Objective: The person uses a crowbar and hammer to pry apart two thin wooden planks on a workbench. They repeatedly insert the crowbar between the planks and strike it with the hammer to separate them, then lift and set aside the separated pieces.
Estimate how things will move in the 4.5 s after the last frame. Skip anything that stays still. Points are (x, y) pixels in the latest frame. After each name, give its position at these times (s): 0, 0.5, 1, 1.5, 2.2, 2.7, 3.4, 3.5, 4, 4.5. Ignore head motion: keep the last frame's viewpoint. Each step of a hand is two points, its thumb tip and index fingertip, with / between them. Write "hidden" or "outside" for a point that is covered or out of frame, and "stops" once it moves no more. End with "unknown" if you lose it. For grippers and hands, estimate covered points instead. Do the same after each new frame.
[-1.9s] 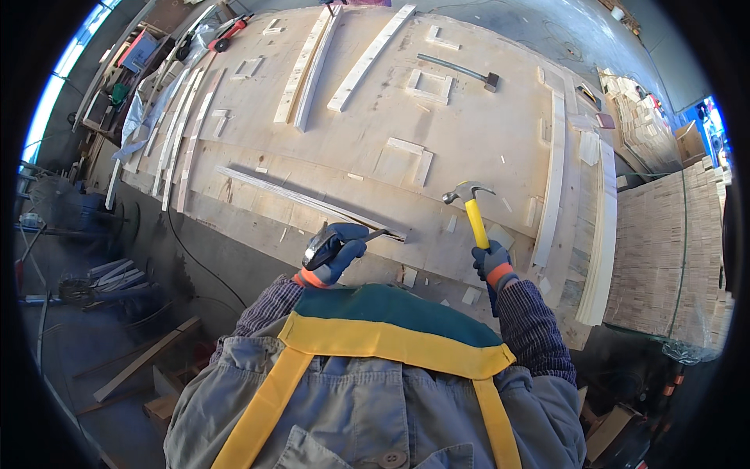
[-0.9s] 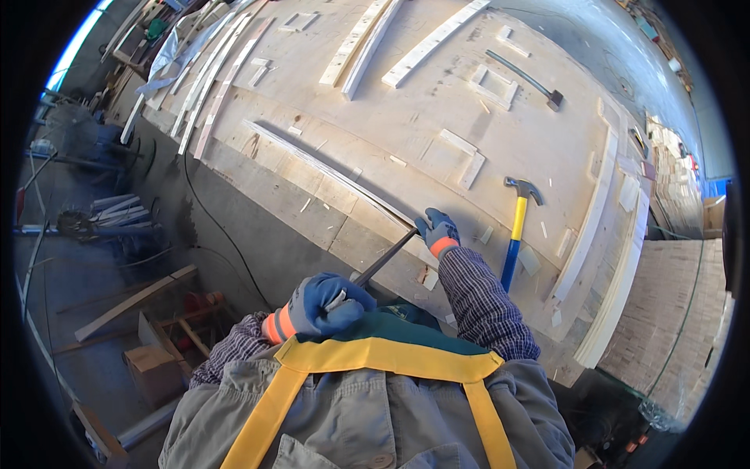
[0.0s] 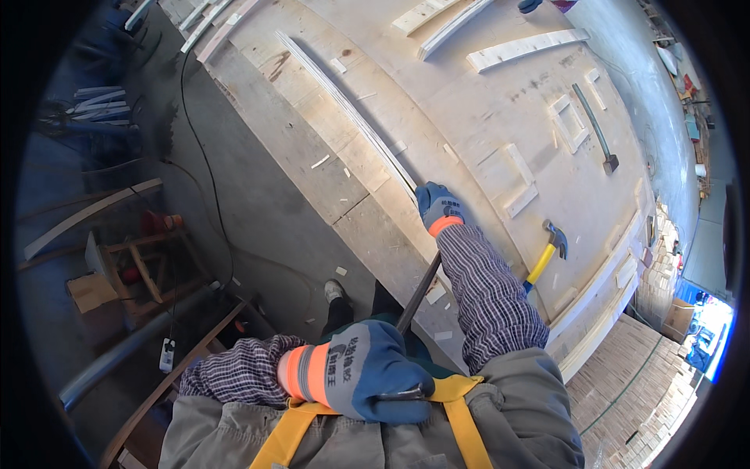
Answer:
claw hammer with yellow and blue handle: (541, 263) (541, 263) (541, 263) (541, 263) (541, 263) (538, 271) (519, 297) (510, 306) (504, 297) (468, 297)
black metal crowbar: (410, 311) (365, 308) (359, 315) (365, 314) (429, 306) (454, 285) (442, 301) (448, 299) (450, 303) (423, 291)
pair of joined thin wooden planks: (361, 123) (353, 123) (353, 128) (386, 153) stops
left hand: (417, 417)/(425, 390) (361, 399)/(362, 379) (359, 394)/(361, 377) (328, 375)/(330, 356) (411, 301)/(419, 294) (433, 252)/(438, 259) (429, 277)/(434, 285) (431, 279)/(436, 288) (424, 301)/(429, 303) (383, 275)/(390, 286)
right hand: (418, 187)/(427, 188) (427, 190)/(435, 196) (427, 187)/(434, 192) (479, 240)/(469, 239) (456, 279)/(454, 276) (500, 284)/(515, 280) (484, 310)/(488, 306) (471, 325)/(477, 320) (466, 317)/(467, 314) (450, 319)/(452, 316)

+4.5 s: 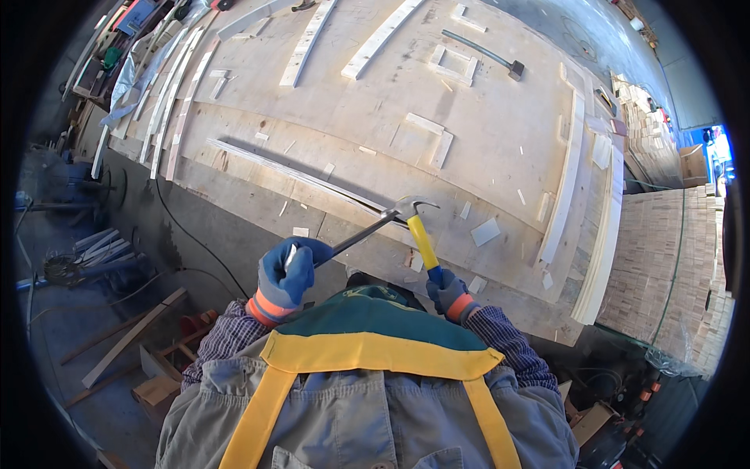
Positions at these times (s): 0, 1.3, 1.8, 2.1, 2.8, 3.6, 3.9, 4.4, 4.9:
claw hammer with yellow and blue handle: (424, 246) (434, 239) (449, 212) (406, 238) (483, 195) stops
black metal crowbar: (342, 246) (321, 241) (321, 240) (323, 238) (365, 252) (507, 312) (589, 279) (589, 264) (574, 283)
pair of joined thin wooden planks: (312, 181) (312, 181) (312, 181) (312, 181) (312, 181) (330, 172) (344, 158) (331, 152) (293, 161)
left hand: (303, 245)/(321, 253) (273, 219)/(293, 230) (278, 219)/(297, 230) (279, 220)/(297, 231) (341, 243)/(370, 254) (307, 159)/(328, 171) (307, 140)/(324, 148) (285, 132)/(306, 133) (273, 143)/(277, 145)
right hand: (432, 275)/(435, 272) (432, 266)/(433, 267) (436, 250)/(438, 250) (416, 271)/(418, 270) (351, 253)/(347, 221) (600, 370)/(557, 364) (673, 342)/(639, 348) (667, 323)/(639, 337) (651, 319)/(629, 332)

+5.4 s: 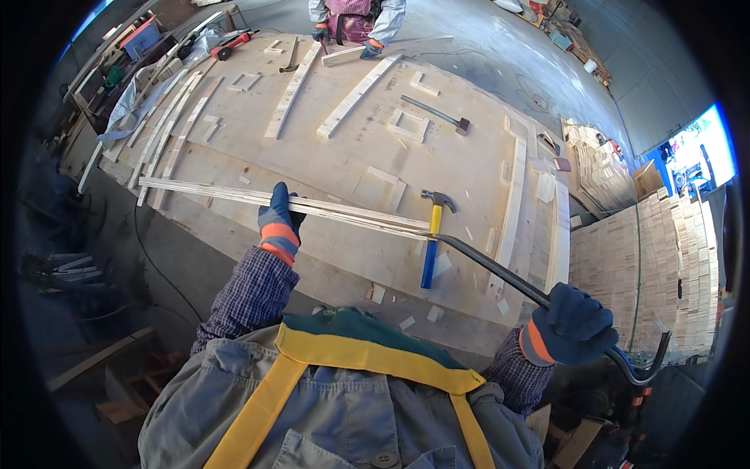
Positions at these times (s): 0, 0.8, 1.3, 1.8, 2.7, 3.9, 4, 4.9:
black metal crowbar: (533, 293) (514, 284) (429, 272) (408, 274) (421, 278) (414, 305) (414, 310) (432, 338)
pair of joined thin wooden planks: (287, 202) (298, 211) (292, 227) (297, 235) (300, 235) (296, 240) stops
left hand: (281, 185)/(279, 191) (304, 197)/(299, 203) (314, 224)/(301, 228) (316, 233)/(308, 252) (352, 270)/(352, 256) (351, 279)/(351, 267) (348, 283)/(349, 271) (351, 277)/(346, 270)
right hand: (618, 332)/(580, 339) (568, 319)/(537, 316) (433, 276)/(419, 267) (408, 274)/(397, 271) (415, 283)/(405, 280) (417, 316)/(413, 307) (420, 320)/(415, 313) (470, 348)/(463, 347)

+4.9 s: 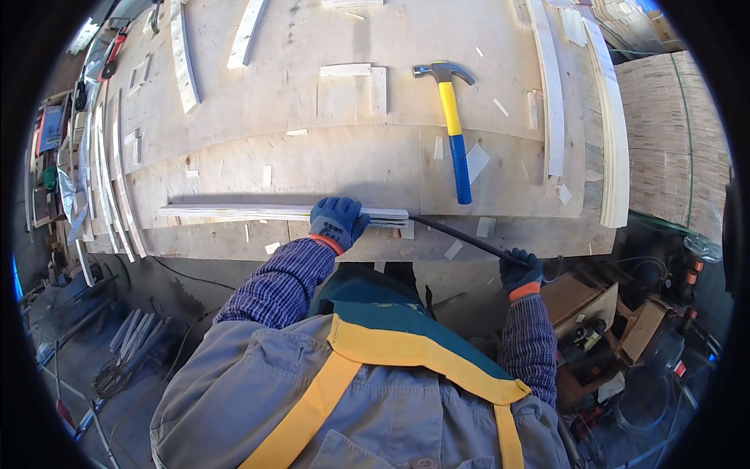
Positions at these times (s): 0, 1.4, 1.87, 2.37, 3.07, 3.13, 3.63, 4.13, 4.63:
black metal crowbar: (486, 247) (530, 378) hidden hidden hidden hidden hidden hidden hidden
pair of joined thin wooden planks: (285, 213) (324, 271) (201, 294) (168, 270) (175, 197) (176, 197) (180, 181) (177, 184) (186, 191)
left hand: (365, 216)/(356, 207) (340, 290)/(326, 261) (211, 308)/(198, 279) (151, 261)/(153, 232) (166, 185)/(168, 155) (169, 191)/(173, 158) (177, 178)/(178, 151) (173, 188)/(179, 159) (190, 197)/(182, 163)

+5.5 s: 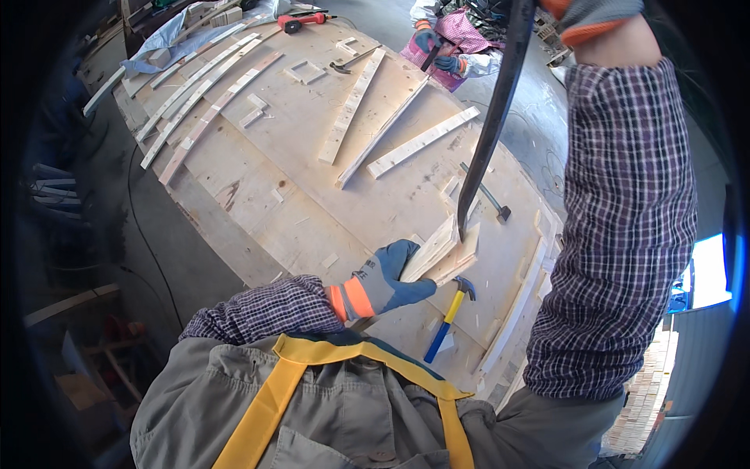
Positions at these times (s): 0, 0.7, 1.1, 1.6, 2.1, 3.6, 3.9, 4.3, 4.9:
black metal crowbar: (506, 82) (564, 347) (530, 382) (531, 374) (526, 309) (476, 185) (496, 213) (497, 215) (487, 205)
pair of joined thin wooden planks: (424, 266) (399, 257) (394, 258) (389, 257) (397, 252) (392, 245) (397, 252) (398, 245) (402, 253)
left hand: (433, 286)/(418, 262) (425, 239)/(412, 234) (429, 230)/(410, 229) (425, 226)/(404, 226) (430, 223)/(414, 223) (426, 224)/(419, 223) (414, 217)/(422, 223) (439, 181)/(440, 189) (459, 212)/(480, 206)

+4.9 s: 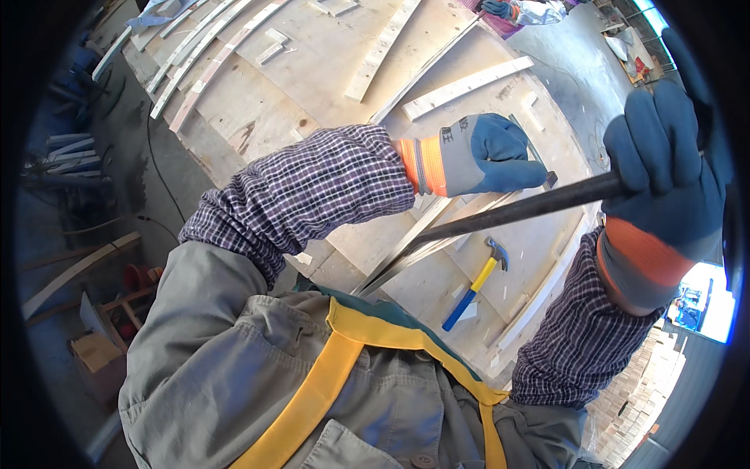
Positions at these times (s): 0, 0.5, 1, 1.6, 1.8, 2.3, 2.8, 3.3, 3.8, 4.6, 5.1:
black metal crowbar: (562, 197) (537, 176) (565, 326) (531, 329) (536, 258) (522, 225) (512, 248) (493, 280) (553, 259) (543, 246) (516, 321)
pair of joined thin wooden planks: (434, 226) (459, 247) (455, 251) (442, 240) (444, 246) (439, 230) (441, 230) (418, 231) (450, 243) (445, 219) (443, 211)
left hand: (513, 184)/(541, 182) (538, 180)/(541, 187) (554, 196)/(533, 191) (544, 172)/(526, 169) (548, 190)/(530, 183) (529, 162)/(513, 160) (522, 149)/(520, 127) (449, 205)/(442, 181) (502, 207)/(493, 176) (488, 180)/(477, 158) (481, 174)/(471, 155)

